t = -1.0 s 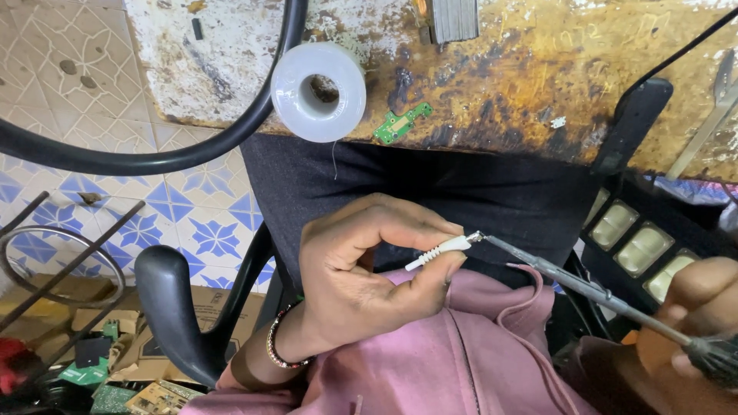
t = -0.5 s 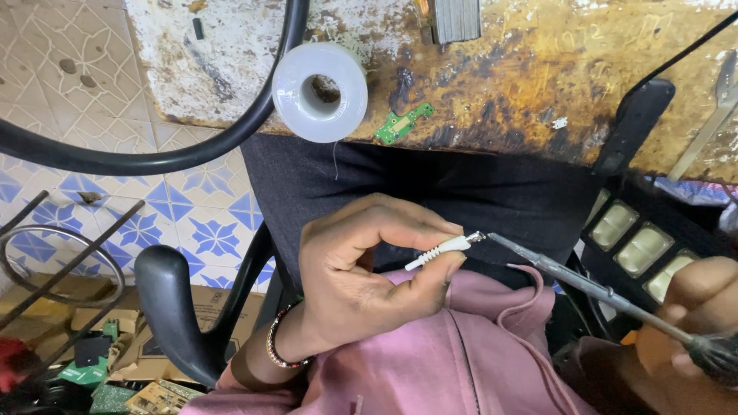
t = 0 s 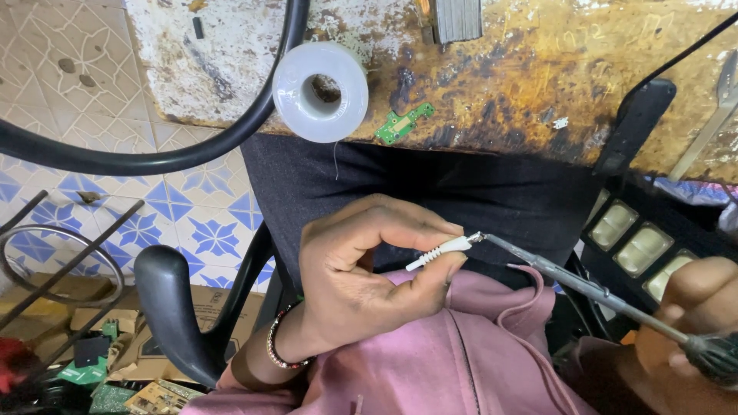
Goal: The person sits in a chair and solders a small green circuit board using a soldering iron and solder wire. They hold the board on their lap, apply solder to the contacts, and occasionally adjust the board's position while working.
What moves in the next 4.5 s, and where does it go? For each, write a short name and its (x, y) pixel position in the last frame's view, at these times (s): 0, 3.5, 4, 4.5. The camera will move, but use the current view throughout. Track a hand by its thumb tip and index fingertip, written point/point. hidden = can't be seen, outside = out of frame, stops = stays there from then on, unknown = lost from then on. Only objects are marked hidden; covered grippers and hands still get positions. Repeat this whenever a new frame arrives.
soldering iron: (695, 345) (720, 364) (713, 357) outside
white USB plug with metal port: (445, 249) (450, 256) (454, 260) (468, 241)
left hand: (465, 253)/(444, 242) (470, 264)/(452, 247) (477, 269)/(456, 250) (472, 253)/(469, 249)
right hand: (690, 310)/(673, 311) (704, 301)/(711, 299) (666, 329)/(687, 327) outside

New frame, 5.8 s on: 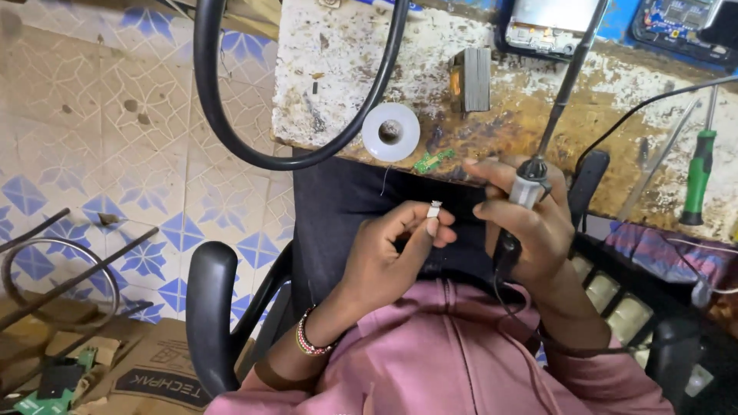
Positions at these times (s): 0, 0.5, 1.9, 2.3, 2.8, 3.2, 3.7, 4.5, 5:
soldering iron: (534, 168) (510, 161) (531, 161) (532, 161) (532, 161) (532, 161) (525, 167) (510, 166) (524, 159)
white USB plug with metal port: (434, 212) (411, 182) (432, 182) (435, 182) (433, 180) (433, 181) (433, 182) (431, 186) (433, 190)
left hand: (435, 221)/(449, 222) (413, 193)/(433, 184) (429, 190)/(441, 209) (430, 191)/(443, 206) (428, 189)/(444, 203) (431, 189)/(444, 205) (432, 190)/(443, 205) (426, 194)/(433, 214) (427, 199)/(432, 215)
right hand: (488, 209)/(481, 208) (460, 180)/(454, 191) (470, 184)/(470, 198) (470, 186)/(471, 199) (470, 186)/(471, 197) (467, 185)/(470, 197) (451, 186)/(463, 197) (437, 178)/(448, 193) (437, 189)/(463, 197)

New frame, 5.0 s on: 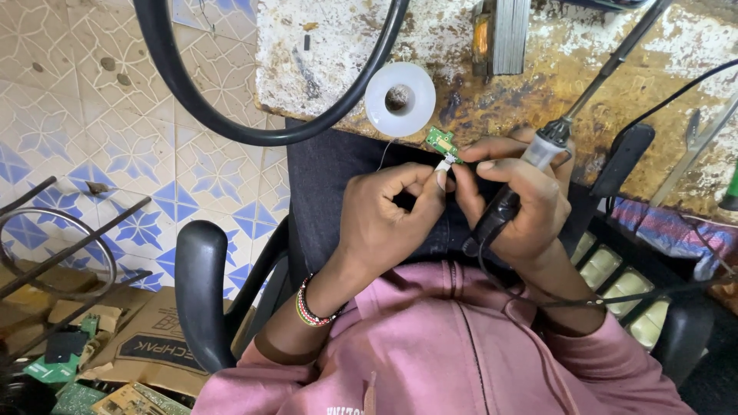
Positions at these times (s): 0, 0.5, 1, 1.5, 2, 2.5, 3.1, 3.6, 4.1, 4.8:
soldering iron: (557, 131) (596, 175) (609, 217) (597, 208) (619, 208) (641, 218) (616, 269) (503, 236) (491, 223) (489, 223)
white USB plug with metal port: (444, 166) (457, 184) (439, 207) (441, 229) (444, 230) (443, 229) (317, 211) (310, 191) stops
small green circuit board: (444, 144) (454, 167) (454, 190) (472, 217) (481, 225) (485, 226) (344, 191) (325, 164) stops
left hand: (437, 177)/(442, 195) (454, 192)/(463, 183) (452, 208)/(457, 195) (462, 232)/(460, 228) (458, 237)/(470, 222) (461, 238)/(472, 221) (346, 213)/(341, 194) (323, 195)/(319, 167) stops
right hand: (449, 165)/(480, 176) (461, 191)/(503, 201) (474, 216)/(506, 240) (472, 246)/(494, 252) (475, 253)/(500, 248) (479, 248)/(513, 251) (608, 372)/(591, 313) (551, 261)/(525, 231) (541, 243)/(512, 210) (542, 244)/(511, 212)

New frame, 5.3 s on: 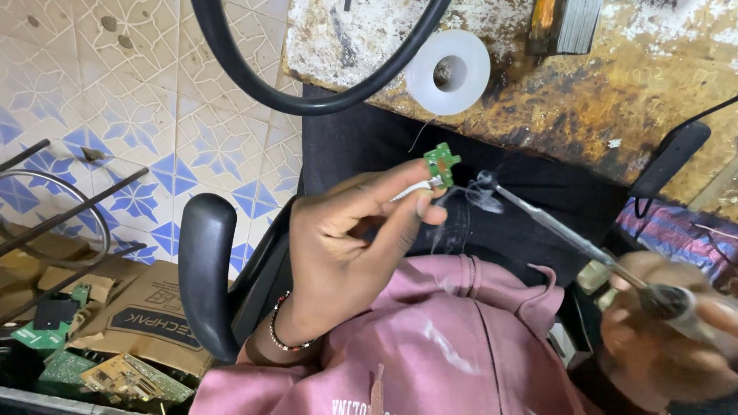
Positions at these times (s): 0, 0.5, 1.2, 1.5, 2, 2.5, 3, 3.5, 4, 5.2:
soldering iron: (657, 297) (677, 328) (674, 327) (674, 328) (666, 339) (722, 272) (690, 256) (694, 270) (696, 269) hidden
white USB plug with metal port: (415, 189) (445, 202) (443, 215) (440, 208) (425, 208) (481, 250) (497, 273) (498, 276) (497, 279) (456, 236)
small green circuit board: (442, 165) (473, 180) (480, 192) (474, 185) (466, 188) (534, 244) (546, 275) (548, 278) (547, 281) (506, 230)
left hand: (422, 201)/(427, 166) (452, 217)/(457, 179) (462, 222)/(467, 191) (457, 218)/(461, 188) (452, 215)/(449, 190) (500, 260)/(513, 240) (515, 284)/(536, 269) (516, 291)/(537, 271) (519, 297)/(537, 277) (473, 243)/(487, 224)
right hand: (679, 319)/(667, 310) (727, 384)/(655, 332) (676, 314)/(660, 328) (684, 329)/(672, 329) (714, 406)/(651, 346) (646, 367)/(667, 331) (616, 318)/(571, 238) (611, 326)/(568, 240) (612, 326)/(566, 241) (735, 353)/(729, 377)

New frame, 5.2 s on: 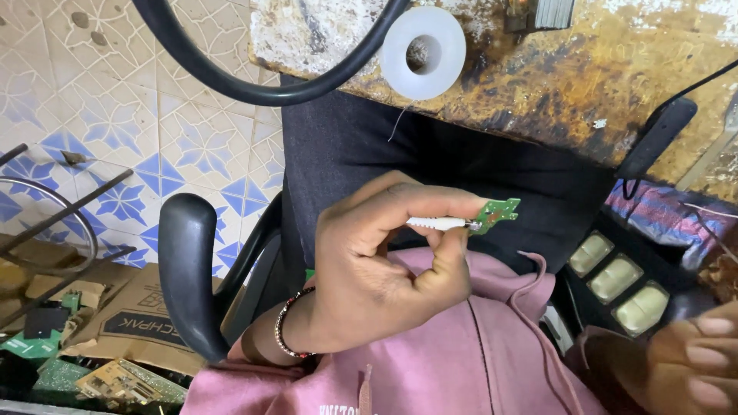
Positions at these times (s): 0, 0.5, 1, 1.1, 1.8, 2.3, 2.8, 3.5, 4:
soldering iron: hidden (695, 343) (689, 332) (688, 332) (684, 338) (702, 352) (697, 345) (696, 342) (570, 233)
white USB plug with metal port: (443, 222) (432, 225) (433, 226) (434, 226) (433, 228) (437, 229) (442, 232) (348, 188) (292, 162)
small green circuit board: (495, 213) (486, 208) (488, 207) (489, 207) (488, 207) (492, 208) (498, 210) (507, 211) (324, 134)
left hand: (461, 228)/(475, 208) (448, 211)/(467, 203) (444, 206)/(467, 200) (444, 207)/(469, 200) (443, 209)/(467, 202) (447, 211)/(469, 203) (446, 214)/(474, 207) (440, 211)/(483, 207) (314, 158)/(310, 134)
right hand: (727, 329)/(722, 353) (665, 299)/(664, 333) (702, 293)/(672, 329) (679, 278)/(669, 328) (702, 306)/(674, 309) (702, 318)/(694, 326) (706, 315)/(680, 332) (721, 301)/(717, 301) (621, 250)/(571, 237)

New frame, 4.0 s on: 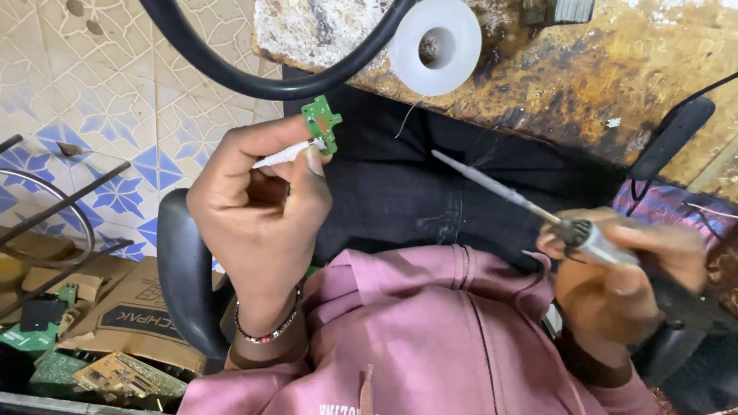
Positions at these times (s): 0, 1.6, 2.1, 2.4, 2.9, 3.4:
soldering iron: (570, 229) (525, 201) (618, 272) (621, 262) stops
white USB plug with metal port: (288, 153) (311, 151) (416, 157) (423, 156) (433, 160) (433, 161)
small green circuit board: (322, 124) (342, 124) (441, 132) (447, 130) (456, 132) (454, 133)
left hand: (311, 150)/(307, 125) (334, 150)/(328, 125) (410, 172)/(416, 135) (413, 174)/(425, 133) (418, 174)/(430, 137) (422, 174)/(430, 139)
right hand: (621, 247)/(570, 233) (576, 215)/(550, 195) (643, 308)/(656, 302) (662, 300)/(676, 278) (706, 327)/(666, 269) (701, 329)/(668, 272)

